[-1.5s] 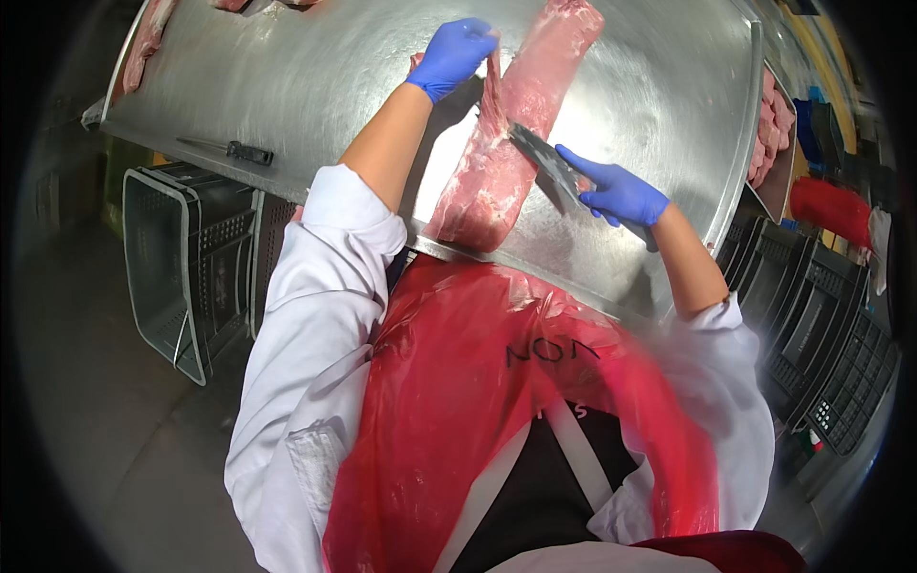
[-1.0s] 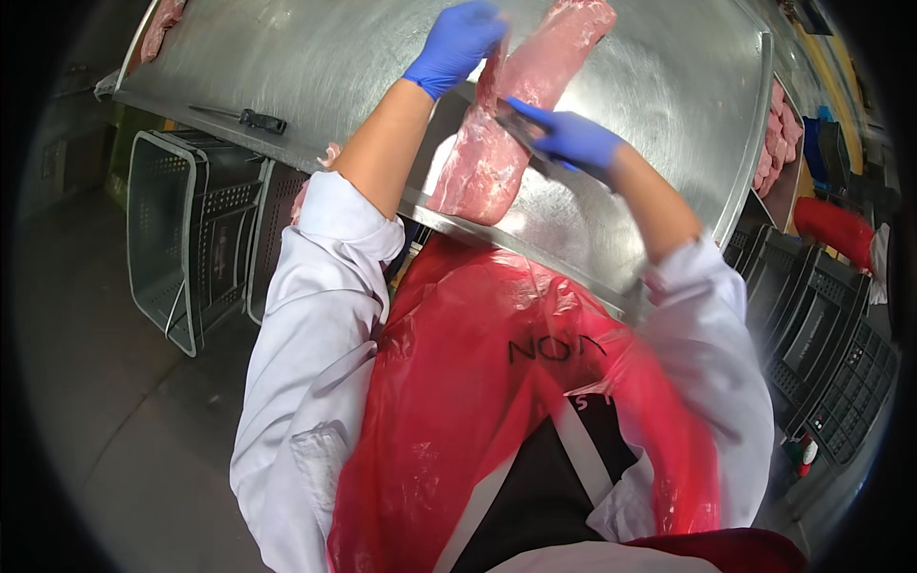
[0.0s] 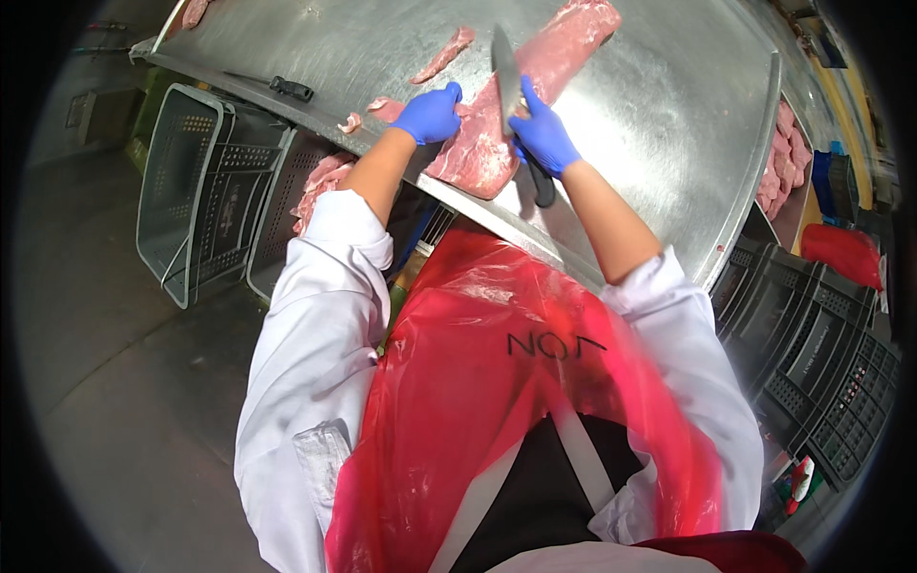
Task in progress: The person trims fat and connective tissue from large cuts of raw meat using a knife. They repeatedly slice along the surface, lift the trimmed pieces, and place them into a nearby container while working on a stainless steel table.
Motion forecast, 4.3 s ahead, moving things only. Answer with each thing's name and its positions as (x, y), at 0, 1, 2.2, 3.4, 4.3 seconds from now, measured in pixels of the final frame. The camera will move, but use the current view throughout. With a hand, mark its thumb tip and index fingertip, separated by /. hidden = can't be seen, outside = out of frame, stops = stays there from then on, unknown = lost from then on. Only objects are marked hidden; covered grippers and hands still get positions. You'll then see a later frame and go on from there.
large black-handled knife: (516, 115) (518, 222) (355, 178) (611, 23) (658, 137)
long pork loin: (521, 95) (516, 98) (516, 98) (492, 103) (527, 90)
ragged strip of meat and sinew: (461, 110) (381, 101) (161, 224) hidden hidden
left hand: (454, 114)/(454, 99) (345, 89)/(342, 69) (129, 247)/(120, 236) (343, 152)/(340, 132) (569, 34)/(552, 35)
right hand: (511, 120)/(523, 83) (536, 235)/(509, 185) (370, 183)/(339, 156) (600, 35)/(629, 24) (648, 148)/(678, 128)

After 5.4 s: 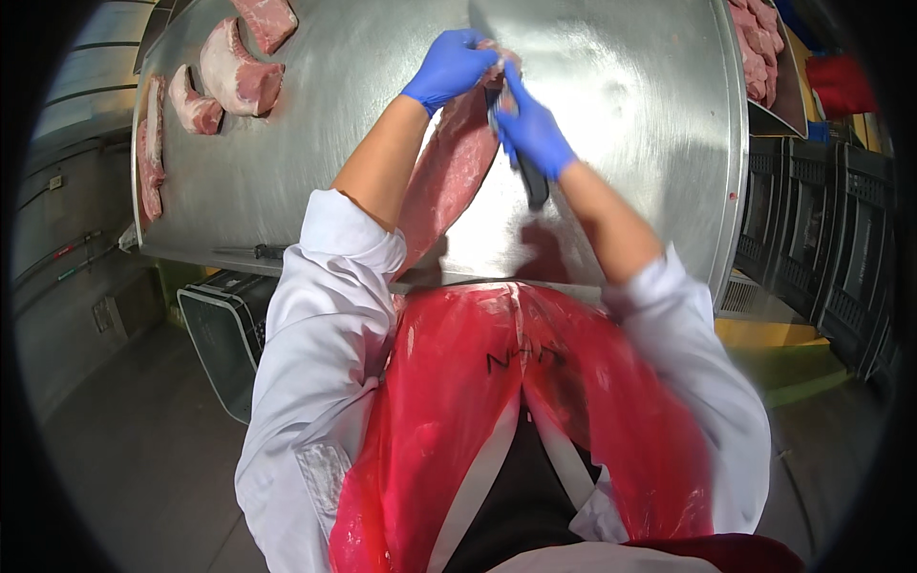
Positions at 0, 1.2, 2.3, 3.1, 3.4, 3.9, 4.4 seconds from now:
large black-handled knife: (504, 107) (439, 205) (678, 273) (714, 267) (720, 276) (683, 195) (662, 166)
long pork loin: (451, 160) (452, 171) (497, 156) (544, 142) (543, 135) (525, 135) (523, 132)
left hand: (497, 52)/(497, 56) (351, 58)/(364, 52) (500, 124)/(520, 111) (648, 155)/(649, 126) (644, 138)/(641, 114) (646, 138)/(633, 116) (652, 136)/(644, 118)
right hand: (504, 112)/(510, 64) (461, 224)/(440, 175) (666, 294)/(692, 256) (707, 283)/(730, 256) (713, 292)/(733, 263) (680, 188)/(698, 152) (658, 185)/(666, 143)

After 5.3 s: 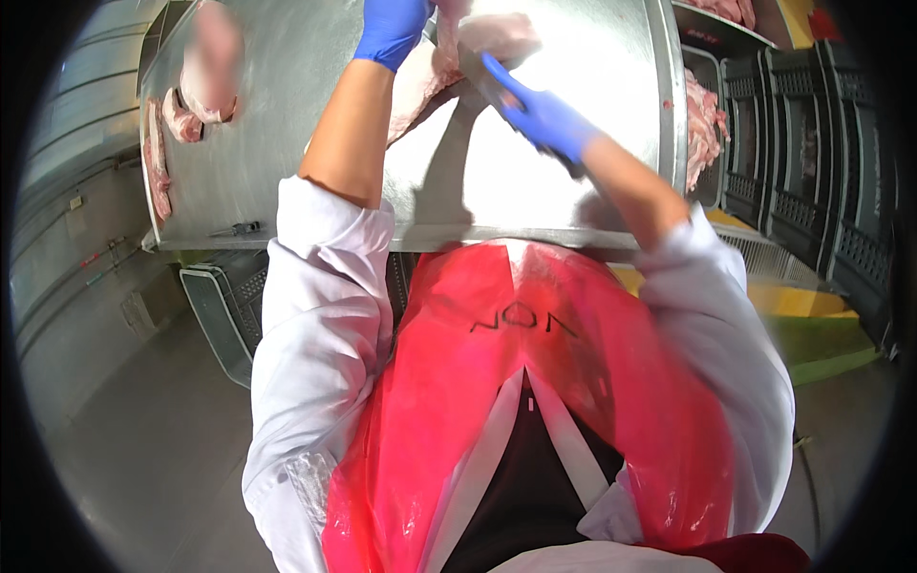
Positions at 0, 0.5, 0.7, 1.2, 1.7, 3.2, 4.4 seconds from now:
large black-handled knife: (502, 97) (519, 136) (461, 96) (410, 85) (407, 157) (340, 251) (478, 201)
long wide strip of fat: (449, 29) (459, 17) (455, 12) outside (455, 12) hidden (489, 153)
right hand: (511, 113)/(492, 64) (475, 109)/(467, 77) (475, 133)/(473, 92) (420, 115)/(418, 75) (408, 165)/(407, 143) (361, 257)/(332, 224) (524, 215)/(475, 193)

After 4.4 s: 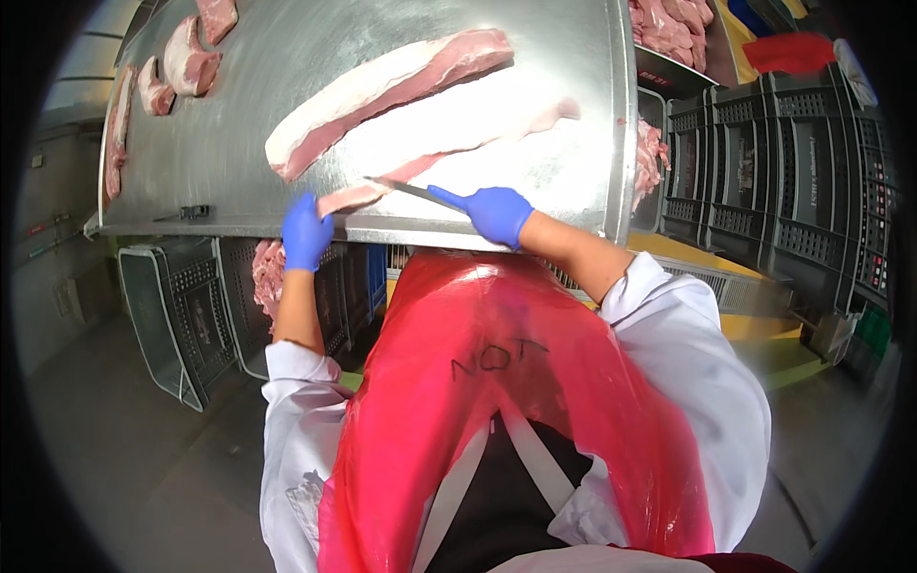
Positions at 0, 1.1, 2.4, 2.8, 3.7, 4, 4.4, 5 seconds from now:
large black-handled knife: (437, 198) (551, 115) (658, 274) (603, 161) (444, 92) (417, 143) (448, 203) (264, 225)
long pork loin: (384, 89) (384, 89) (384, 89) (377, 85) (382, 53) (401, 44) (370, 50) (356, 48)
long wide strip of fat: (451, 155) (449, 142) (649, 130) hidden hidden hidden hidden hidden
left hand: (326, 212)/(315, 201) (489, 141)/(485, 113) (567, 108)/(560, 88) (325, 175)/(319, 186) (392, 79)/(365, 65) (412, 62)/(382, 52) (369, 82)/(346, 67) (263, 261)/(238, 240)
right hand: (480, 213)/(435, 190) (557, 135)/(570, 95) (640, 299)/(673, 278) (590, 203)/(615, 164) (437, 94)/(467, 60) (417, 156)/(435, 117) (460, 254)/(463, 209) (289, 228)/(265, 224)

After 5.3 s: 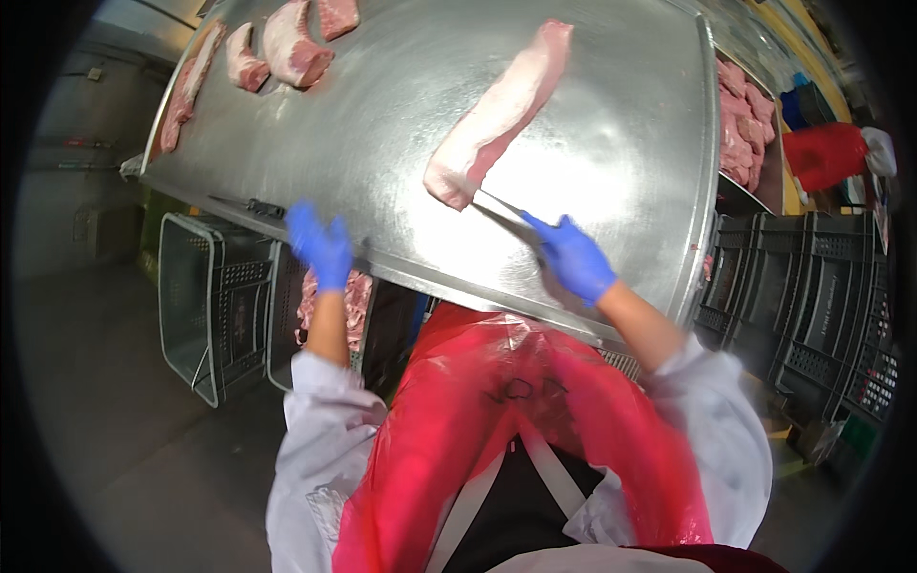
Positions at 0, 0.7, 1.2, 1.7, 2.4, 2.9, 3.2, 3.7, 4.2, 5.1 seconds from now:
large black-handled knife: (530, 222) (667, 317) (674, 301) (656, 208) (615, 233) (606, 188) (588, 195) (566, 201) (554, 181) (508, 178)
long pork loin: (502, 115) (520, 164) (538, 188) (524, 176) stops
thin strip of fat: hidden hidden hidden hidden (635, 166) (639, 157) (644, 155) (636, 160) (635, 168) (622, 183)
left hand: (340, 217)/(311, 202) (566, 186)/(578, 152) (627, 171)/(621, 158) (616, 189)/(615, 184) (648, 169)/(643, 161) (653, 149)/(649, 147) (656, 143)/(657, 146) (658, 141)/(665, 141) (702, 176)/(705, 180) (733, 230)/(732, 236)
right hand: (545, 248)/(527, 220) (647, 350)/(659, 335) (659, 324)/(666, 309) (648, 227)/(670, 203) (616, 236)/(623, 202) (600, 210)/(615, 173) (586, 221)/(594, 180) (554, 227)/(560, 198) (551, 217)/(556, 184) (499, 208)/(518, 177)

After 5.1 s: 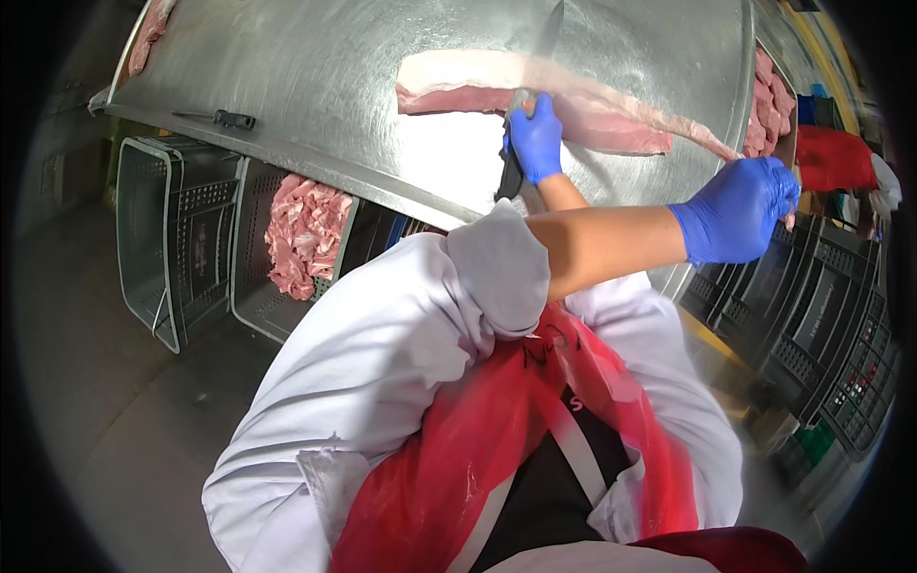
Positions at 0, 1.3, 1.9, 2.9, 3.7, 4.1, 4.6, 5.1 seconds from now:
large black-handled knife: (524, 97) (537, 85) (472, 80) (391, 101) (625, 254) (573, 209) (607, 210) (470, 152)
long pork loin: (533, 97) (513, 90) stops
thin strip of fat: (673, 126) (280, 110) (435, 104) hidden (465, 130) (456, 138) hidden hidden
long pale strip of fat: hidden hidden (505, 55) (490, 22) (535, 170) (529, 171) (513, 165) (493, 158)
left hand: (783, 210)/(781, 216) (378, 93)/(381, 48) (576, 72)/(574, 62) (701, 80)/(699, 55) (447, 185)/(445, 172) (430, 191)/(430, 179) (375, 193)/(369, 189) (357, 199)/(352, 190)
right hand: (511, 129)/(535, 99) (532, 105)/(561, 63) (453, 92)/(457, 89) (385, 124)/(396, 99) (637, 296)/(636, 261) (593, 245)/(592, 209) (613, 242)/(608, 209) (507, 176)/(473, 140)

